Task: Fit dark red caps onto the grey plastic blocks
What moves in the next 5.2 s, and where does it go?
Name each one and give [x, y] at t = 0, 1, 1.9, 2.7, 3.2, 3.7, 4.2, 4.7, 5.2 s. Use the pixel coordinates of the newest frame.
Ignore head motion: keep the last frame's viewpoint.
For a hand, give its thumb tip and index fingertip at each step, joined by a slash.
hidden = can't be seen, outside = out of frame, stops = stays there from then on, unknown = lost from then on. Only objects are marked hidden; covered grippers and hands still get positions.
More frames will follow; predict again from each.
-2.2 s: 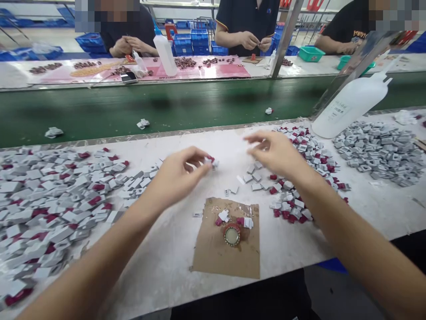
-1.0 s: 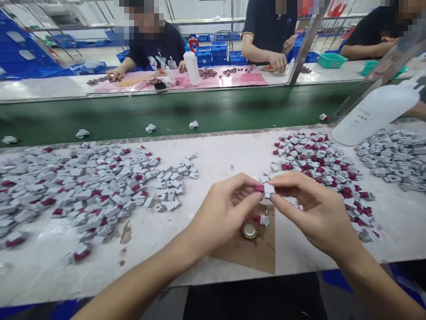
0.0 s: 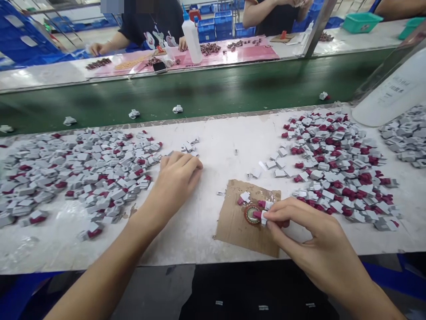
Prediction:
grey block with dark red cap: [262, 216] [278, 199] [269, 195] [210, 106] [101, 112] stops
grey block with dark red cap: [324, 96] [324, 96] [324, 96] [272, 101] [257, 126] [271, 194] [269, 204] [269, 212] [261, 211]
small grey plastic block: [194, 169] [207, 199] [260, 190] hidden hidden hidden hidden hidden hidden
small grey plastic block: hidden hidden hidden hidden hidden hidden [192, 153] [211, 185] [208, 193]
left hand: [197, 168]/[201, 173] [208, 200]/[208, 197] [272, 198]/[268, 192] [220, 87]/[216, 82] [259, 135]/[259, 135] [202, 162]/[202, 153] [193, 156]/[194, 154] [208, 187]/[210, 180] [208, 196]/[212, 193]
right hand: [269, 221]/[267, 228] [280, 201]/[279, 201] [273, 196]/[277, 196] [263, 97]/[264, 94] [257, 133]/[265, 132] [281, 205]/[274, 199] [278, 216]/[274, 212] [281, 223]/[277, 220] [269, 221]/[261, 221]

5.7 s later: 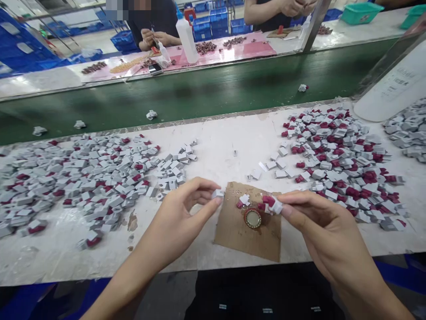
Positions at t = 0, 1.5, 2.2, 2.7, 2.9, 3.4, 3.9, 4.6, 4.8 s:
grey block with dark red cap: [272, 204] hidden [159, 106] stops
grey block with dark red cap: [303, 87] [268, 81] [257, 192] [267, 223] [266, 221] [261, 222] [271, 215] [283, 203] [279, 203]
small grey plastic block: hidden hidden hidden [184, 157] [203, 170] [210, 195] [209, 193] [259, 194] [262, 198]
right hand: [279, 206]/[276, 202] [262, 87]/[262, 86] [273, 199]/[266, 189] [278, 229]/[272, 223] [278, 227]/[271, 223] [270, 224]/[264, 228] [279, 217]/[276, 212] [285, 201]/[285, 196] [279, 204]/[280, 198]

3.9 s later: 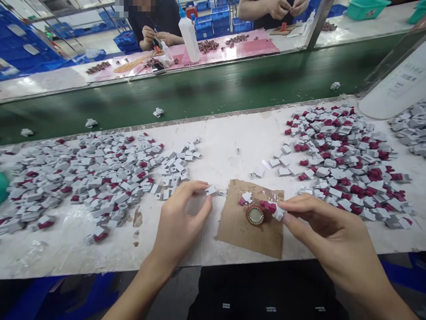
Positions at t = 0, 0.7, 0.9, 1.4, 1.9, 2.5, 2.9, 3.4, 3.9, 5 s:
grey block with dark red cap: [274, 210] [278, 194] [270, 197] [225, 129] [175, 124] [104, 118] stops
grey block with dark red cap: [335, 85] [335, 85] [335, 85] [335, 85] [327, 122] [319, 162] [331, 177] [274, 223] [290, 201] [287, 218]
small grey plastic block: [211, 190] [262, 190] [265, 194] hidden hidden hidden hidden hidden hidden hidden
small grey plastic block: hidden hidden hidden hidden hidden hidden hidden [240, 175] [262, 188] [234, 191]
left hand: [208, 195]/[209, 191] [274, 196]/[272, 190] [276, 200]/[278, 194] [235, 124]/[231, 123] unknown
right hand: [281, 213]/[278, 209] [287, 197]/[287, 192] [281, 200]/[282, 194] [294, 118]/[287, 109] [288, 84]/[290, 92] [319, 161]/[313, 161] [327, 176]/[318, 168] [273, 219]/[268, 214] [295, 199]/[293, 190] [299, 221]/[295, 213]

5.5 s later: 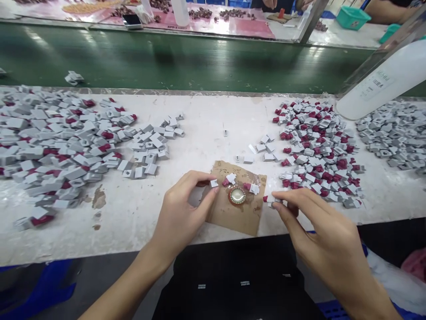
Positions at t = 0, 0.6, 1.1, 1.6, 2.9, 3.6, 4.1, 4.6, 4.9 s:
grey block with dark red cap: [270, 199] [326, 159] outside hidden hidden hidden [332, 183] [289, 179] [284, 178]
small grey plastic block: [214, 183] [199, 174] hidden hidden hidden hidden hidden [191, 176] [229, 175]
left hand: [215, 187]/[218, 184] [203, 178]/[200, 174] unknown
right hand: [275, 205]/[266, 202] [333, 154]/[336, 165] outside/[408, 34] unknown

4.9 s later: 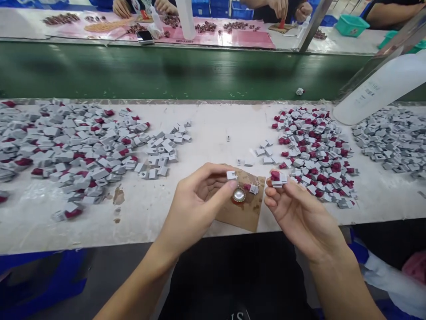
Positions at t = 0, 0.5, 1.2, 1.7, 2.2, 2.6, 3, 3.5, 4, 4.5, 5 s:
grey block with dark red cap: [278, 178] [266, 180] [259, 184] [261, 169] [260, 166] [227, 126] [195, 98] [184, 92] [159, 76] stops
grey block with dark red cap: [300, 91] [300, 91] [300, 91] [300, 91] [300, 91] [300, 91] [247, 96] [255, 98] [257, 165] [254, 197] [245, 198]
small grey plastic block: [232, 175] [251, 183] [256, 188] [253, 174] [251, 170] hidden hidden hidden hidden hidden hidden
left hand: [240, 181]/[239, 176] [261, 188]/[261, 181] [265, 193]/[270, 189] [260, 179]/[262, 172] [260, 175]/[261, 170] [227, 128]/[228, 125] [191, 102]/[191, 98] [199, 85]/[193, 81] [252, 153]/[255, 155] [179, 141]/[190, 141] [193, 169]/[195, 175]
right hand: [280, 176]/[280, 180] [276, 179]/[273, 174] [272, 187]/[269, 184] [269, 175]/[266, 171] [265, 173]/[262, 170] [256, 122]/[250, 117] [238, 88]/[238, 84] [251, 78]/[250, 86] [254, 154]/[251, 152] [259, 194]/[255, 194] [254, 199]/[245, 198]

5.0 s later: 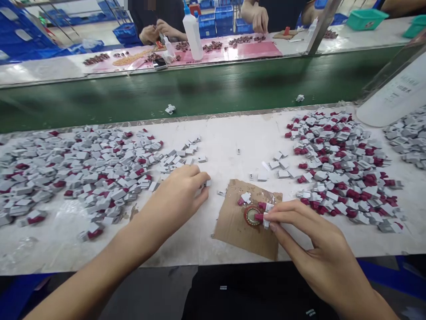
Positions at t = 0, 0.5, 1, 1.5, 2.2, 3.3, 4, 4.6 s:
grey block with dark red cap: [262, 218] [268, 215] [300, 190] [291, 191] [289, 195] [171, 107] stops
grey block with dark red cap: [300, 98] [300, 98] [300, 98] [300, 98] [300, 98] [240, 101] [260, 193] [263, 216]
small grey plastic block: [208, 182] [212, 187] [259, 179] [267, 186] [272, 192] hidden hidden hidden
left hand: [205, 186]/[207, 191] [216, 191]/[217, 184] [270, 185]/[264, 186] [284, 199]/[273, 189] [283, 200]/[281, 194] [207, 113]/[207, 103] [221, 176]/[224, 168] [206, 175]/[209, 172]
right hand: [273, 223]/[263, 222] [273, 216]/[268, 217] [296, 189]/[294, 182] [289, 192]/[288, 185] [288, 197]/[287, 190] [238, 110]/[236, 105] [266, 196]/[262, 188] [272, 223]/[266, 221]

